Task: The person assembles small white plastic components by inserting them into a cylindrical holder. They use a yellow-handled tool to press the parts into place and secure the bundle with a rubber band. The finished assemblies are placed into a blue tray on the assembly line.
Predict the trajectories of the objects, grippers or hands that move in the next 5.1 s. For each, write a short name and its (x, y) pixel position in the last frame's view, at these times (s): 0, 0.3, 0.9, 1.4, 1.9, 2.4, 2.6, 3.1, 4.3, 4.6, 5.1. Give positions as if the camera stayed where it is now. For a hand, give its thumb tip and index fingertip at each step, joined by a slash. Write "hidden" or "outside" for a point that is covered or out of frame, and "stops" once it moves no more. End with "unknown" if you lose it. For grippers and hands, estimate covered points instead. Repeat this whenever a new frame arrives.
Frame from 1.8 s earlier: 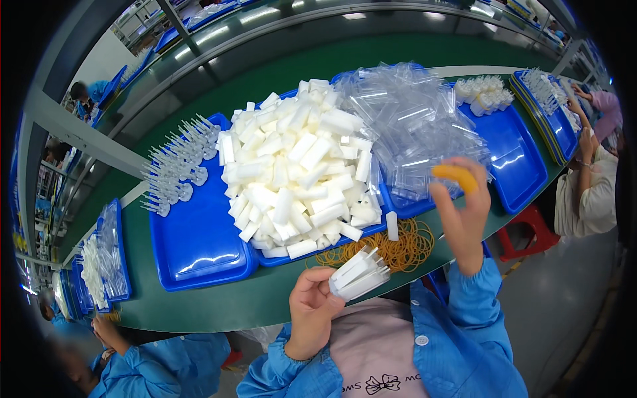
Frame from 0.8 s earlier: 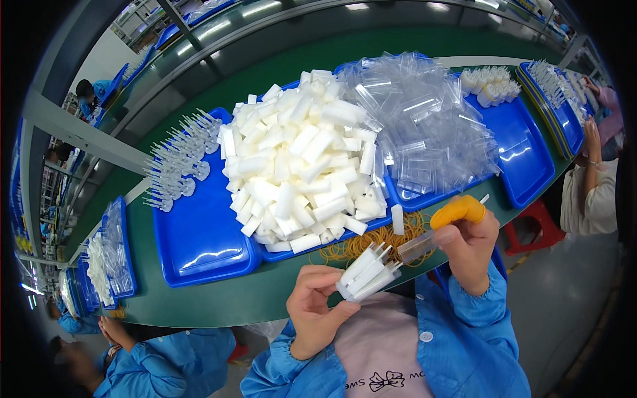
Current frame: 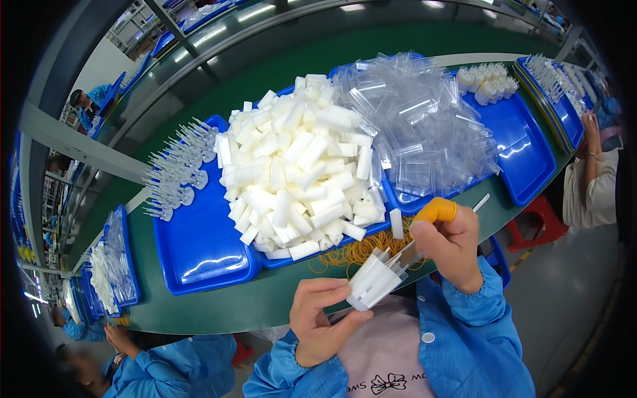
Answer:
white pronged cylindrical holder assembly: (374, 282) (375, 276) (385, 286) (379, 307) (368, 311) (331, 307) (292, 306) (348, 302) (351, 310) (365, 311) (351, 302)
clear plastic sleeve: (406, 256) (404, 252) (398, 272) hidden hidden hidden hidden hidden hidden hidden hidden
yellow rubber band: hidden hidden hidden hidden hidden hidden (363, 267) (345, 283) (353, 309) stops
left hand: (371, 312)/(344, 291) (374, 306)/(354, 274) (385, 323)/(358, 256) (375, 318)/(393, 290) (357, 320)/(389, 294) (317, 310)/(346, 279) (279, 312)/(302, 272) (375, 320)/(356, 274) (356, 307)/(323, 265) (369, 310)/(358, 260) (349, 310)/(353, 263)
right hand: (413, 225)/(417, 233) (406, 223)/(412, 229) (397, 246)/(405, 247) (389, 340)/(376, 285) (370, 338)/(355, 285) (361, 317)/(348, 279) (369, 270)/(370, 258) (363, 283)/(364, 277) (364, 322)/(345, 301) (365, 327)/(359, 301) (477, 225)/(476, 205)

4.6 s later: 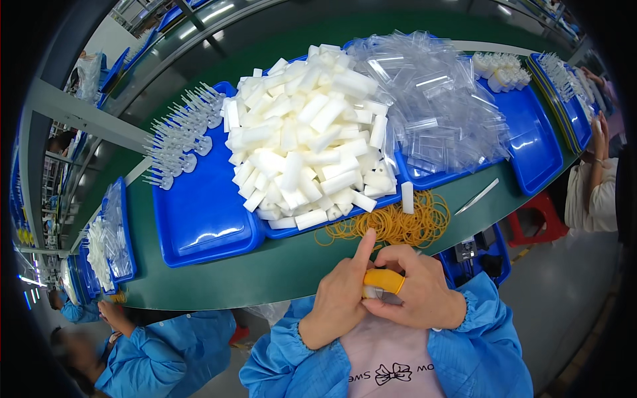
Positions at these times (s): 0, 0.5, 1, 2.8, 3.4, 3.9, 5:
white pronged cylindrical holder assembly: (371, 288) (358, 277) (350, 271) (365, 278) (363, 280) (370, 279) (374, 288)
yellow rubber band: (361, 284) (363, 282) (352, 270) (367, 284) (363, 288) (371, 285) (379, 297)
metal tweezers: (478, 196) (474, 201) (495, 215) (411, 213) (429, 212) (417, 214) (412, 230)
left hand: (375, 287)/(367, 233) (357, 285)/(362, 236) (335, 273)/(367, 240) (362, 279)/(378, 249) (339, 261)/(383, 256) (353, 267)/(391, 255) (370, 287)/(386, 268)
right hand: (371, 305)/(367, 276) (485, 208)/(485, 187) (499, 228)/(499, 218) (406, 226)/(393, 233) (423, 223)/(408, 226) (410, 229)/(397, 234) (408, 249)/(400, 258)

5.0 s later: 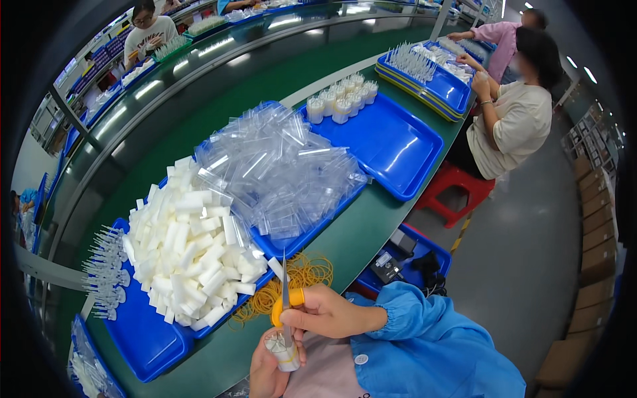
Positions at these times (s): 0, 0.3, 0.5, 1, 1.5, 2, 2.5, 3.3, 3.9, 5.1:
white pronged cylindrical holder assembly: (284, 351) (286, 354) (284, 360) (320, 343) (340, 118) (333, 122) (333, 122) (333, 122) hidden hidden
metal tweezers: (286, 298) (285, 327) (313, 295) (334, 165) (344, 102) (353, 225) (347, 228) stops
white foam piece: (278, 269) (278, 269) (278, 269) (278, 269) (278, 269) (278, 269) (278, 269) (278, 269) (289, 258) (296, 299)
left hand: (269, 354)/(286, 333) (269, 360)/(287, 332) (268, 367)/(290, 334) (255, 363)/(290, 322) (247, 357)/(255, 332) (210, 362)/(219, 343) (180, 365)/(191, 354) (157, 357)/(157, 344) (131, 269)/(124, 256) (269, 380)/(250, 368)
right hand: (283, 317)/(285, 324) (288, 346)/(287, 344) (303, 315)/(289, 309) (342, 355)/(314, 322) (338, 123)/(352, 110) (373, 227)/(360, 218) (369, 206)/(364, 196) (347, 183)/(338, 173) (288, 264)/(279, 250) (303, 290)/(290, 279)

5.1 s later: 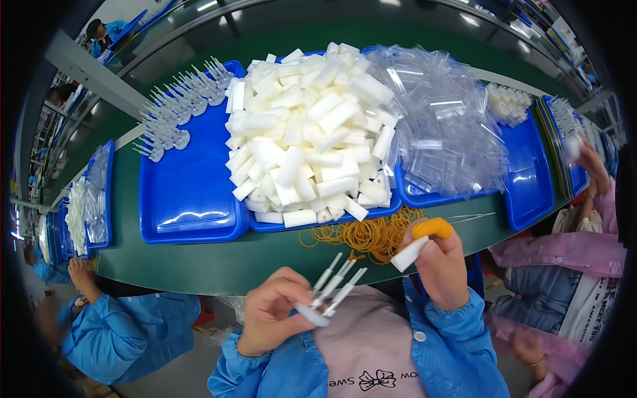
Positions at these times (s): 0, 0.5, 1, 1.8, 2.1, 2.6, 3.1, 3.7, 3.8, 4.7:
white pronged cylindrical holder assembly: (328, 296) (356, 301) (353, 300) (333, 278) (351, 289) (363, 293) (364, 292) (367, 295) (367, 295) (340, 266)
white foam piece: (409, 255) (395, 254) (384, 281) (340, 273) (359, 289) (373, 298) (373, 300) hidden hidden hidden
white foam piece: hidden hidden hidden (391, 185) (422, 221) (406, 244) (386, 274) (377, 292) (377, 292) (347, 259)
left hand: (321, 322)/(311, 300) (339, 328)/(344, 307) (340, 324)/(343, 308) (325, 304)/(314, 285) (335, 314)/(336, 304) (338, 322)/(353, 314) (342, 320)/(352, 310) (335, 319)/(342, 291) (336, 318)/(343, 290) (323, 285)/(318, 264)
right hand: (421, 249)/(415, 230) (406, 247)/(401, 227) (397, 267)/(393, 258) (409, 189)/(409, 178) (428, 210)/(422, 190) (417, 230)/(411, 217) (391, 269)/(394, 253) (384, 283)/(389, 268) (384, 283)/(389, 268) (390, 213)/(394, 185)

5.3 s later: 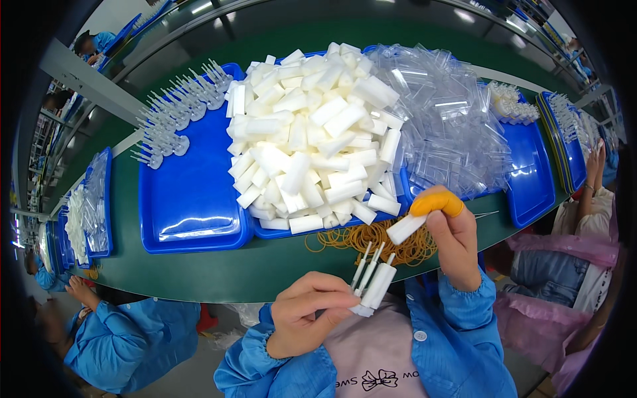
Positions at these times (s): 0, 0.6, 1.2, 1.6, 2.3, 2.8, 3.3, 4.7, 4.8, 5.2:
white pronged cylindrical holder assembly: (369, 286) (372, 291) (371, 299) (368, 301) (370, 293) (360, 280) (362, 279) (378, 294) (378, 294) (363, 285)
white foam piece: (406, 228) (400, 255) (401, 273) (384, 308) (386, 292) (363, 275) (367, 276) hidden hidden hidden
white foam piece: (384, 205) (384, 205) (384, 205) (384, 205) (384, 205) (384, 205) (386, 214) (391, 300) (391, 301) (372, 286)
left hand: (352, 309)/(353, 296) (352, 314)/(360, 312) (358, 329)/(364, 324) (368, 333)/(355, 325) (359, 315)/(347, 288) (348, 301)/(340, 284) (347, 300)/(348, 288) (363, 322)/(377, 309) (366, 315)/(371, 301) (347, 306)/(351, 295)
right hand: (431, 212)/(415, 209) (413, 247)/(397, 232) (411, 258)/(397, 238) (391, 303)/(388, 286) (397, 284)/(389, 270) (399, 227)/(403, 205) (401, 224)/(399, 209) (397, 291)/(396, 275) (393, 293)/(391, 278) (385, 240)/(375, 222)

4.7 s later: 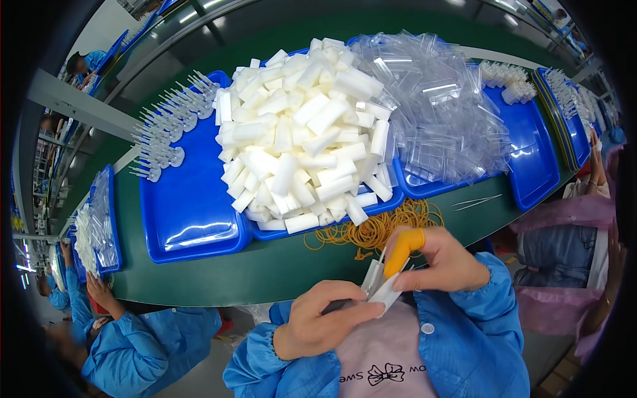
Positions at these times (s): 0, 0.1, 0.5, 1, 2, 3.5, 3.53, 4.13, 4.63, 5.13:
white pronged cylindrical holder assembly: (376, 289) (376, 289) (362, 279) (361, 282) (375, 288) (344, 266) (344, 266) (342, 265) (357, 267) (356, 270)
white foam piece: (386, 295) (385, 296) (369, 281) (369, 285) hidden hidden hidden hidden hidden hidden
white foam piece: (355, 211) (355, 211) (355, 211) (382, 227) (380, 289) hidden hidden hidden hidden hidden
clear plastic sleeve: hidden hidden hidden hidden hidden hidden hidden hidden (411, 249) (394, 266)
left hand: (363, 317)/(375, 304) (366, 310)/(368, 296) (348, 302)/(350, 291) (343, 309)/(355, 302) (364, 316)/(352, 278) (329, 282)/(326, 242) (329, 283)/(325, 242) (320, 277)/(325, 240) (348, 285)/(346, 251) (350, 287)/(348, 256)
right hand: (395, 285)/(393, 268) (391, 287)/(388, 272) (381, 233)/(369, 216) (399, 215)/(390, 205) (389, 279)/(385, 266) (396, 186)/(397, 171) (394, 183)/(396, 167) (418, 157)/(421, 142) (421, 257)/(428, 211) (397, 282)/(409, 246)

